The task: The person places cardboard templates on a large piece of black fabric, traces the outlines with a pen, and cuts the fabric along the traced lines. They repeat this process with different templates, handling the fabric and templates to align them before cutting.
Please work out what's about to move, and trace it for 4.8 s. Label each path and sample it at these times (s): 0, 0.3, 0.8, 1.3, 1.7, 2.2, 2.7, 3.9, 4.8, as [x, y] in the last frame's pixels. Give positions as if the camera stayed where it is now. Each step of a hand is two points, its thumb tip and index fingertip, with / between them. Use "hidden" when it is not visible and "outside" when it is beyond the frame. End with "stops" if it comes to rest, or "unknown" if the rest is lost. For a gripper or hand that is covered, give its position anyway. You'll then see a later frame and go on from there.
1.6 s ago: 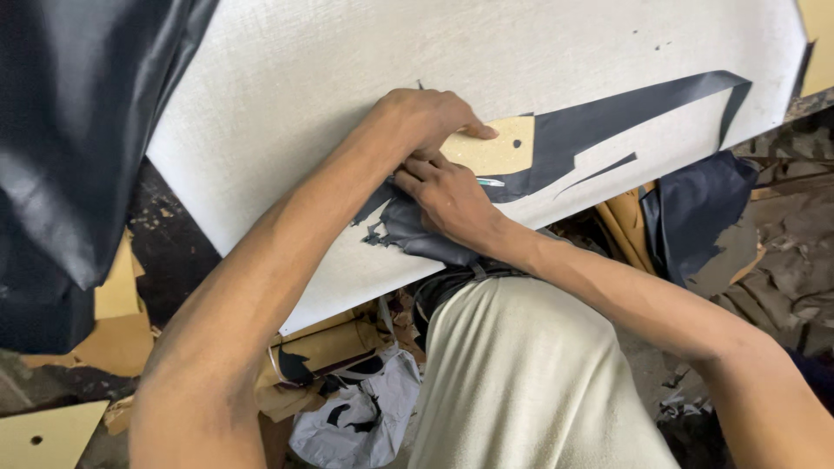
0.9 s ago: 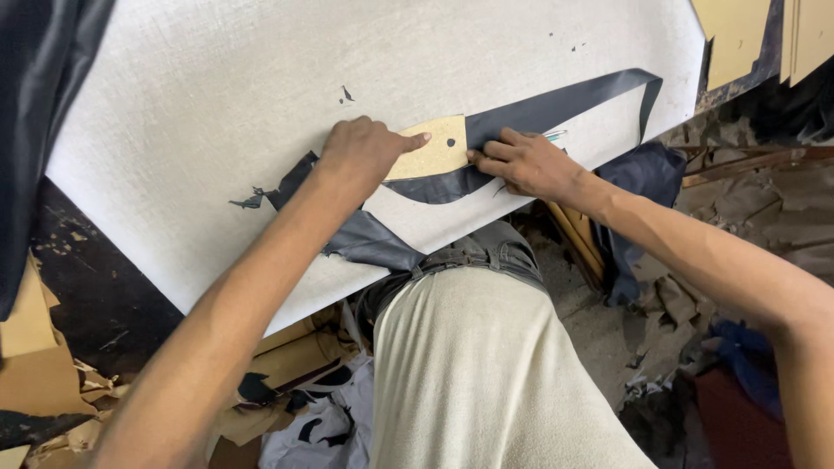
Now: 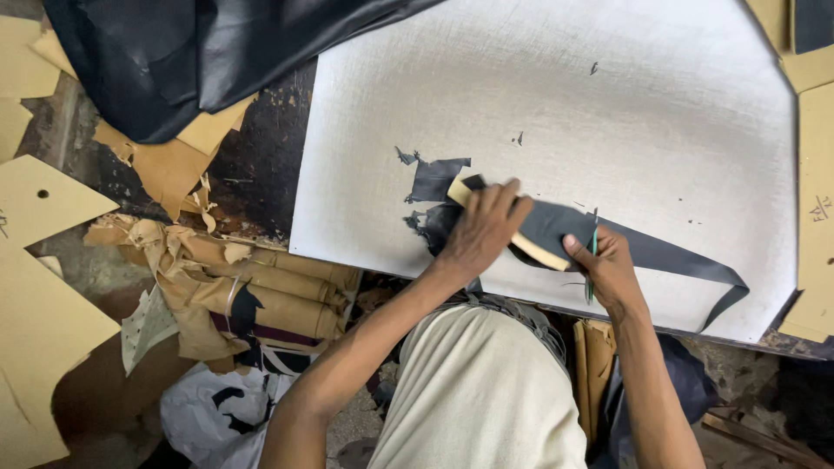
teal craft knife: [594, 242] [715, 176] [758, 283] [744, 271] [751, 265] [596, 247] [576, 263] [792, 309] [725, 316]
tapered cardboard template: [515, 237] [640, 93] stops
tapered black leather piece: [541, 224] [668, 98] stops
long narrow black leather offcut: [639, 250] [639, 250] [610, 256] [622, 258] [616, 241] [634, 244] [628, 243] [633, 258] [605, 286]
ragged black leather scrap: [437, 208] [454, 238] [408, 181] stops
left hand: [499, 217]/[514, 197] [446, 237]/[450, 225] [543, 204]/[539, 189] [613, 245]/[608, 248] [580, 230]/[584, 211] [579, 218]/[579, 216] [581, 211]/[584, 208] [589, 262]/[598, 249] [683, 274]/[695, 260]
right hand: [571, 234]/[569, 239] [697, 178]/[694, 170] [733, 278]/[750, 273] [718, 274]/[737, 278] [733, 267]/[749, 250] [594, 243]/[604, 227] [575, 261]/[584, 244] [729, 300]/[722, 277] [716, 315]/[718, 301]

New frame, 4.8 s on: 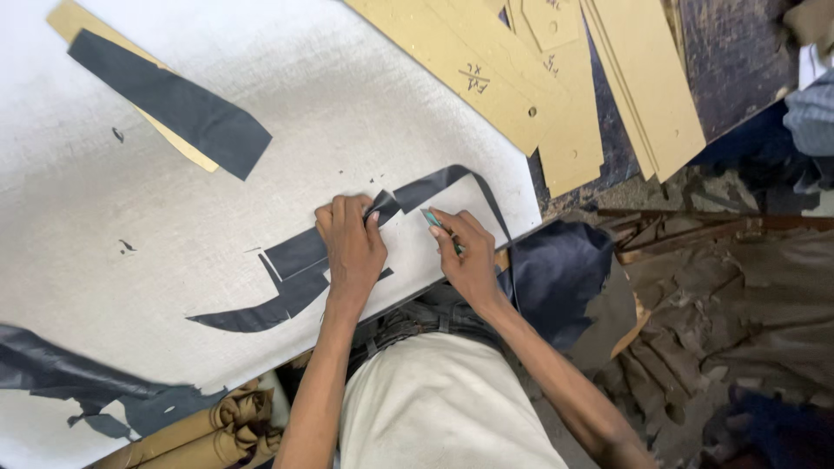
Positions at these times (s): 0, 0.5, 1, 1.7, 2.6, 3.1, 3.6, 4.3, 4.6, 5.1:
teal craft knife: [439, 227] [555, 34] [540, 29] [211, 360] outside [449, 200] [402, 212] [366, 206] [426, 177] [438, 186]
long narrow black leather offcut: [300, 293] [304, 276] [320, 264] [214, 384] hidden hidden hidden hidden hidden hidden
ragged black leather scrap: [72, 384] [72, 384] [72, 384] [72, 384] [14, 318] [311, 212] [285, 235] [273, 260] [266, 252] [268, 255]
small rectangular black leather piece: [319, 242] [512, 22] hidden hidden hidden hidden hidden hidden hidden hidden
left hand: [376, 218]/[373, 199] [240, 272]/[186, 278] [332, 266]/[293, 247] [204, 388]/[208, 373] [110, 421]/[112, 416] [195, 302]/[186, 284] [145, 318]/[141, 324] [111, 337]/[98, 341] [328, 269]/[303, 227] [269, 278]/[241, 244]
right hand: [428, 233]/[428, 216] [529, 18]/[543, 51] [524, 21]/[528, 16] [220, 392]/[196, 368] outside [410, 196]/[434, 168] [378, 204]/[386, 201] [362, 198]/[364, 189] [392, 191]/[427, 174] [410, 200]/[431, 193]

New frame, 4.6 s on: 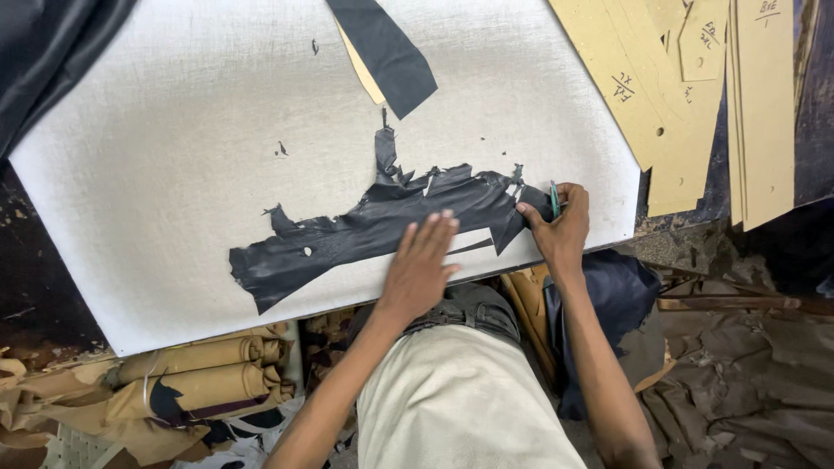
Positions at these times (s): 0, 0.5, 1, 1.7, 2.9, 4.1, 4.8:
teal craft knife: [554, 199] [555, 210] [680, 136] [423, 66] [693, 88] [491, 211] [441, 206]
small rectangular cardboard template: outside outside outside outside hidden [437, 225] [429, 224]
wide cardboard template marked XL: [619, 68] [619, 68] [619, 68] [619, 68] [614, 45] [649, 116] [649, 116]
left hand: [446, 253]/[436, 212] [395, 246]/[384, 211] [413, 253]/[392, 216] [366, 260]/[354, 238] [381, 269]/[370, 254] [425, 274]/[401, 237] [449, 284]/[426, 247]
right hand: [519, 203]/[555, 197] [526, 216]/[546, 215] [673, 120]/[663, 118] [417, 80]/[427, 72] [660, 82]/[658, 90] [481, 223]/[480, 198] [396, 236]/[371, 212]

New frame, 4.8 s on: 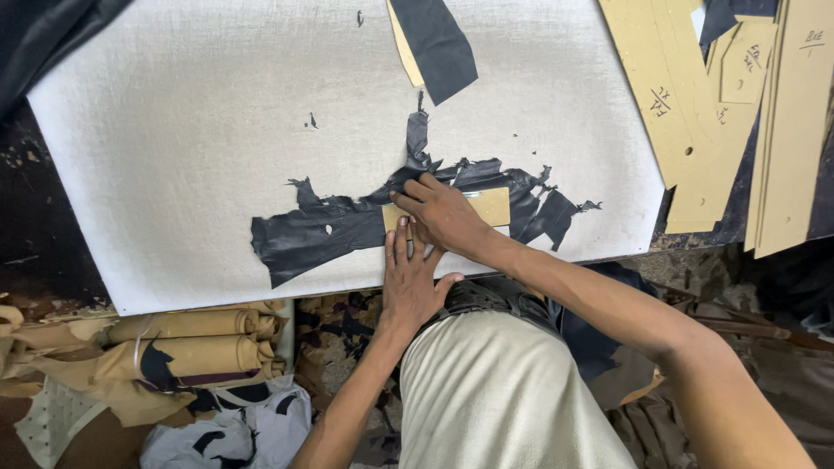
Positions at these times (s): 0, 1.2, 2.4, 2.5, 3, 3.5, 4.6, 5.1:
teal craft knife: [467, 195] [530, 279] [474, 283] [470, 284] [594, 249] [613, 225] [710, 176] [737, 201]
tapered cardboard template: [401, 44] [401, 44] [401, 44] [401, 44] [401, 44] [401, 44] outside [790, 19]
tapered black leather piece: [437, 42] [437, 42] [437, 42] [437, 42] [437, 42] [437, 42] [460, 71] [760, 74]
small rectangular cardboard template: [447, 212] [449, 226] [456, 240] [455, 240] [447, 233] [615, 238] outside outside
wide cardboard template marked XL: [658, 78] [658, 78] [658, 78] [658, 78] [658, 78] [658, 78] [656, 111] [705, 159]
second rectangular black leather piece: hidden hidden hidden hidden hidden [589, 217] [711, 52] hidden
left hand: [462, 274]/[443, 235] [441, 248]/[498, 206] [431, 226]/[493, 215] [428, 228]/[491, 214] [458, 244]/[482, 209] [606, 234]/[599, 215] [471, 59]/[451, 50] [700, 78]/[681, 54]
right hand: [417, 220]/[397, 193] [523, 283]/[528, 270] [426, 299]/[412, 270] [418, 292]/[407, 270] [546, 258]/[528, 232] [607, 229]/[600, 218] [651, 191]/[712, 145] [718, 188]/[749, 179]

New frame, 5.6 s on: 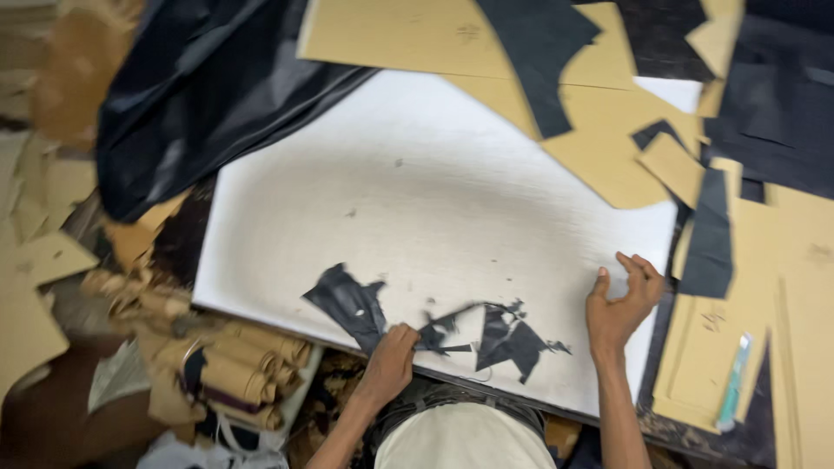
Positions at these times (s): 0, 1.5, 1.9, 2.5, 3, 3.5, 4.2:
large black leather hide with two holes: hidden [164, 105] [88, 70] [133, 272] [115, 404] [348, 283] [438, 272]
left hand: [403, 349]/[404, 338] [178, 310]/[165, 279] [173, 313]/[147, 276] [142, 360]/[124, 301] outside [212, 186]/[226, 165] [252, 292]/[232, 277]
right hand: [601, 276]/[615, 257] [195, 137]/[220, 126] outside [179, 342]/[196, 328] [349, 388]/[346, 392] [569, 224]/[573, 210] [511, 350]/[526, 353]

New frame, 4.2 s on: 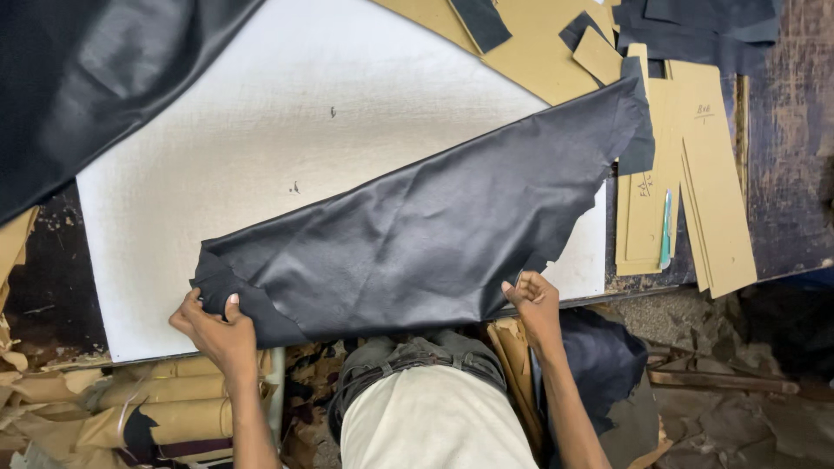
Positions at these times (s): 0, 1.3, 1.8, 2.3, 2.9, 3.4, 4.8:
large black leather hide with two holes: [430, 234] [352, 238] [368, 232] [386, 246] [382, 257] [380, 249] [332, 241]
left hand: [234, 299]/[205, 289] [226, 387]/[215, 379] [277, 398]/[295, 370] [301, 389]/[308, 379] [301, 391]/[308, 382] [306, 385]/[316, 378] [116, 296]/[109, 306]
right hand: [504, 286]/[515, 285] [588, 327]/[596, 303] [532, 345]/[536, 339] [540, 361]/[534, 373] [538, 360]/[530, 375] [548, 358]/[539, 375] [576, 267]/[586, 270]

